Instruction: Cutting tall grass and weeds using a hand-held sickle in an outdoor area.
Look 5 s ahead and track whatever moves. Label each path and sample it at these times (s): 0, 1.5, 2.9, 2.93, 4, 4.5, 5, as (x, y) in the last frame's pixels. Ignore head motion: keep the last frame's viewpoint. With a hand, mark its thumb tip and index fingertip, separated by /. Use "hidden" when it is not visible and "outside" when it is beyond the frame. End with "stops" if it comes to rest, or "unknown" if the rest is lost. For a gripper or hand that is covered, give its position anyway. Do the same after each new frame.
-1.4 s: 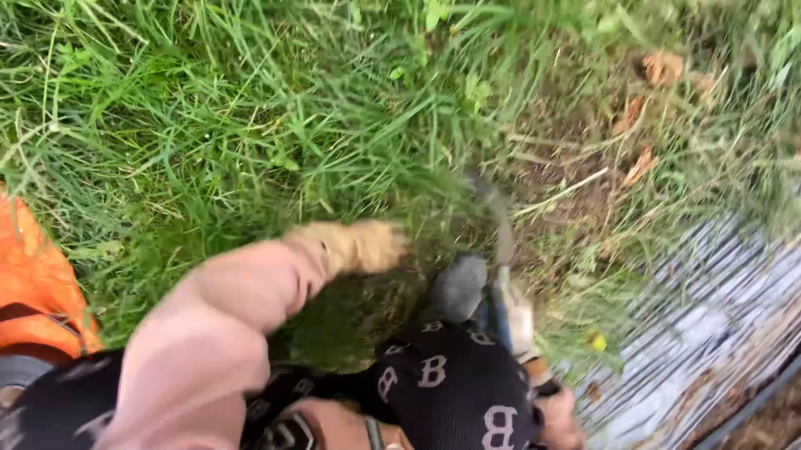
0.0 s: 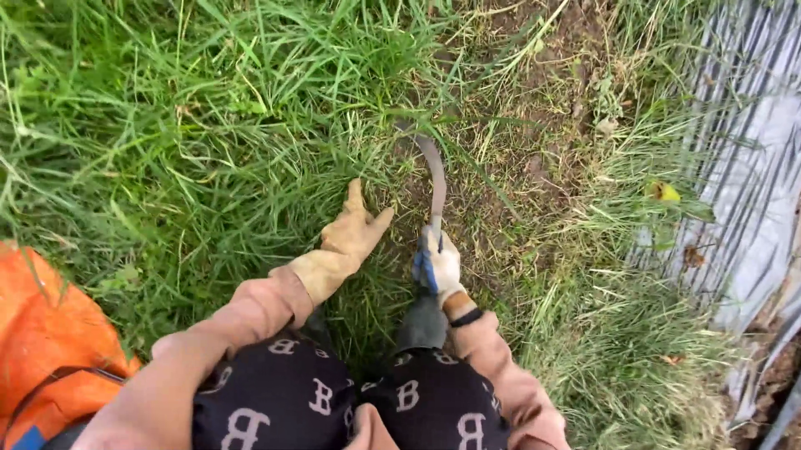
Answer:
curved sickle with blue handle: (438, 200) (414, 167) (491, 185) (489, 184) (483, 200) (424, 121) (432, 211)
large bunch of green grass: hidden (394, 68) (429, 87) (423, 76) (265, 24) (384, 16) outside
left hand: (387, 213)/(356, 180) (402, 123)/(366, 109) (397, 119)/(399, 103) (394, 121)/(395, 106) (308, 72)/(306, 80) (389, 66)/(369, 65) (319, 17)/outside
right hand: (425, 229)/(422, 247) (409, 190)/(400, 195) (472, 218)/(463, 227) (470, 215)/(461, 223) (460, 248)/(458, 253) (406, 156)/(411, 157) (433, 255)/(421, 230)

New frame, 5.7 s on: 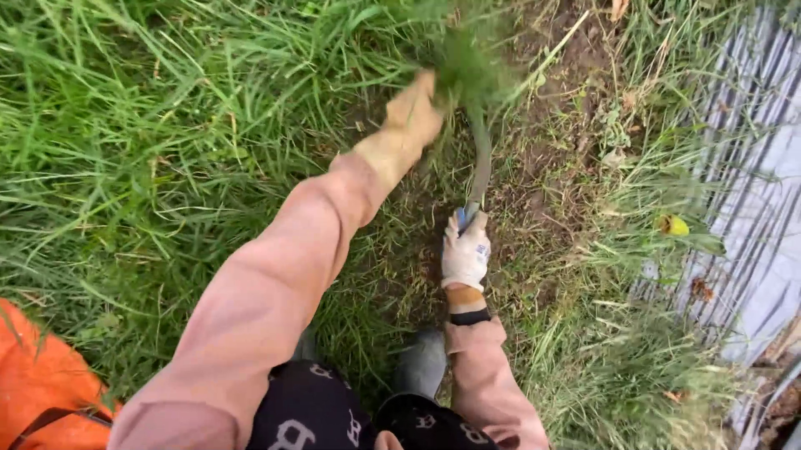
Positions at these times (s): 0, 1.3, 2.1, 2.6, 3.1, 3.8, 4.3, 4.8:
curved sickle with blue handle: (481, 175) (454, 288) (424, 235) (436, 274) (473, 252) (498, 290) (418, 250) (479, 275)
large bunch of green grass: (466, 69) (398, 246) (391, 214) (390, 254) (378, 272) (351, 299) (367, 243) (333, 274)
left hand: (450, 72)/(451, 86) (353, 237)/(352, 250) (352, 202)/(346, 208) (341, 239)/(340, 250) (342, 241)/(368, 244) (305, 270)/(307, 291) (314, 228)/(317, 225) (263, 298)/(266, 294)
right hand: (456, 218)/(465, 215) (442, 333)/(451, 322) (413, 276)/(426, 273) (432, 315)/(436, 305) (461, 298)/(476, 296) (481, 345)/(493, 339) (420, 287)/(431, 274) (470, 329)/(479, 315)

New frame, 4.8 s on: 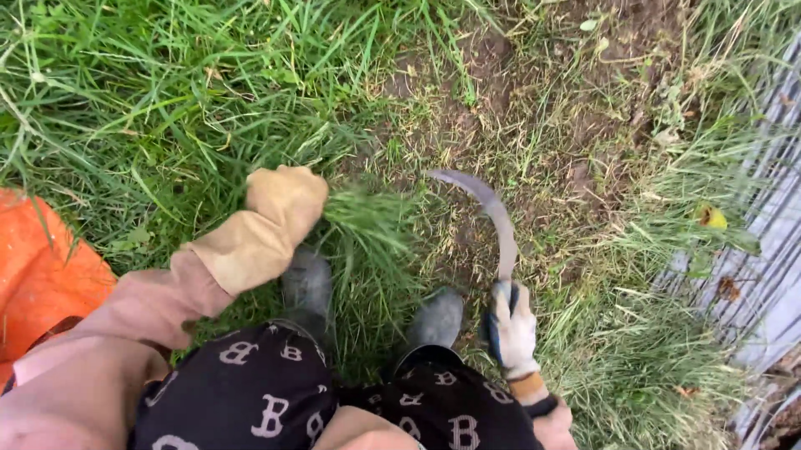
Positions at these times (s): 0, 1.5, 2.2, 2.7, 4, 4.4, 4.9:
curved sickle with blue handle: (506, 244) (463, 155) (474, 240) (486, 229) (434, 183) (430, 134) (456, 122)
large bunch of green grass: (365, 219) (401, 173) (372, 197) (326, 207) (367, 164) (352, 142) (381, 122)
left hand: (296, 230)/(298, 228) (370, 127)/(409, 101) (335, 115)/(333, 132) (290, 146)/(259, 150) (341, 110)/(334, 128) (306, 95)/(310, 108) (338, 88)/(342, 84)
right hand: (491, 294)/(499, 284) (442, 204)/(454, 204) (450, 274)/(463, 272) (468, 279)/(478, 280) (417, 223)/(428, 222) (423, 192)/(436, 186) (436, 169)/(448, 174)

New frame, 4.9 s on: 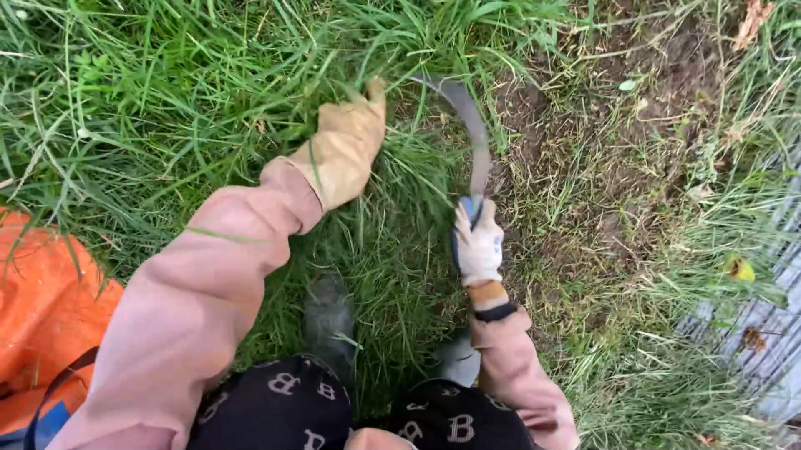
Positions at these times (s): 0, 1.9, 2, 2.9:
curved sickle with blue handle: (481, 160) (463, 157) (467, 144) (454, 148)
large bunch of green grass: (407, 162) (420, 145) (424, 137) (404, 142)
left hand: (366, 129)/(369, 124) (375, 89)/(372, 74) (379, 78)/(384, 69) (359, 113)/(374, 104)
right hand: (459, 206)/(470, 210) (446, 198)/(448, 197) (442, 193)/(450, 196) (434, 200)/(446, 196)

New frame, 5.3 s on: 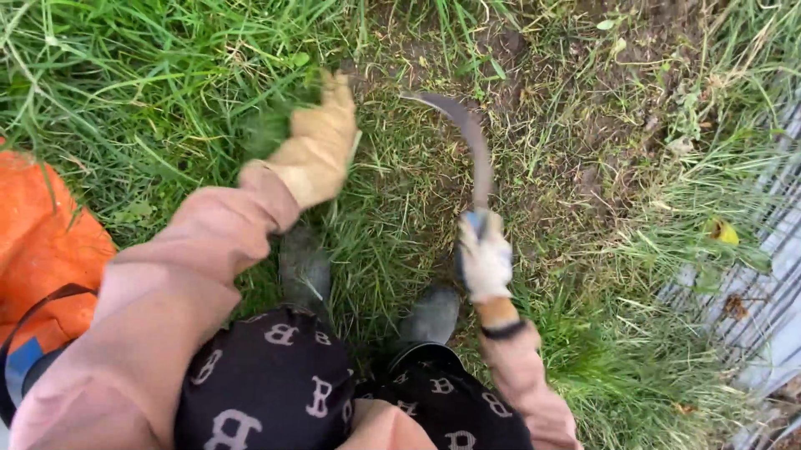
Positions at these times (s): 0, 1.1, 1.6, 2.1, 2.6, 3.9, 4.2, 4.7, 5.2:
curved sickle with blue handle: (482, 172) (418, 198) (459, 180) (537, 206) (797, 212) (511, 147) (448, 115) (427, 104) (498, 162)
small tuft of grass: hidden (281, 129) (352, 160) (348, 162) hidden hidden hidden hidden hidden
left hand: (287, 124)/(332, 105) (262, 98)/(248, 95) (354, 134)/(323, 127) (369, 190)/(360, 187) (496, 265)/(483, 252) (404, 72)/(405, 93) (409, 30)/(383, 55) (422, 12)/outside outside
right hand: (475, 217)/(482, 215) (412, 231)/(420, 230) (446, 242)/(455, 225) (509, 251)/(510, 260) (776, 326)/(800, 315) (473, 173)/(477, 185) (422, 137)/(421, 143) (400, 119)/(405, 139) (454, 186)/(460, 198)

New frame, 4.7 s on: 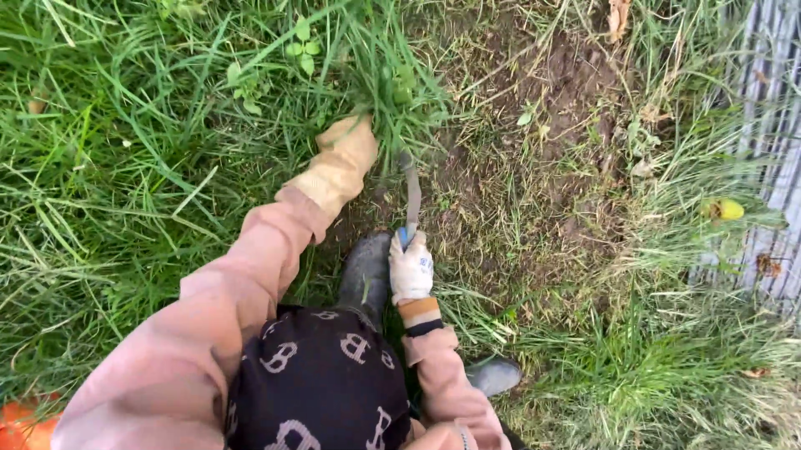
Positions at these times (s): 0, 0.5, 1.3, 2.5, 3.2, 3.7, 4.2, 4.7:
curved sickle with blue handle: (413, 202) (496, 227) (427, 187) (436, 214) (724, 206) (445, 185) (401, 182) (408, 230)
handful of green grass and weeds: (388, 100) (279, 108) (397, 68) (416, 6) (621, 183) (599, 320) stops
handful of green grass: hidden hidden hidden hidden hidden (346, 105) (346, 105) (363, 55)
left hand: (374, 139)/(356, 116) (322, 130)/(299, 137) (380, 93)/(362, 101) (374, 20)/outside (557, 200)/(586, 193) (363, 195)/(353, 187) (366, 153)/(343, 170) (320, 81)/(318, 106)
right hand: (397, 229)/(409, 237) (468, 268)/(478, 270) (416, 238)/(422, 241) (442, 249)/(433, 223) (631, 272)/(601, 278) (438, 232)/(442, 238) (389, 211)/(403, 219) (407, 272)/(408, 265)

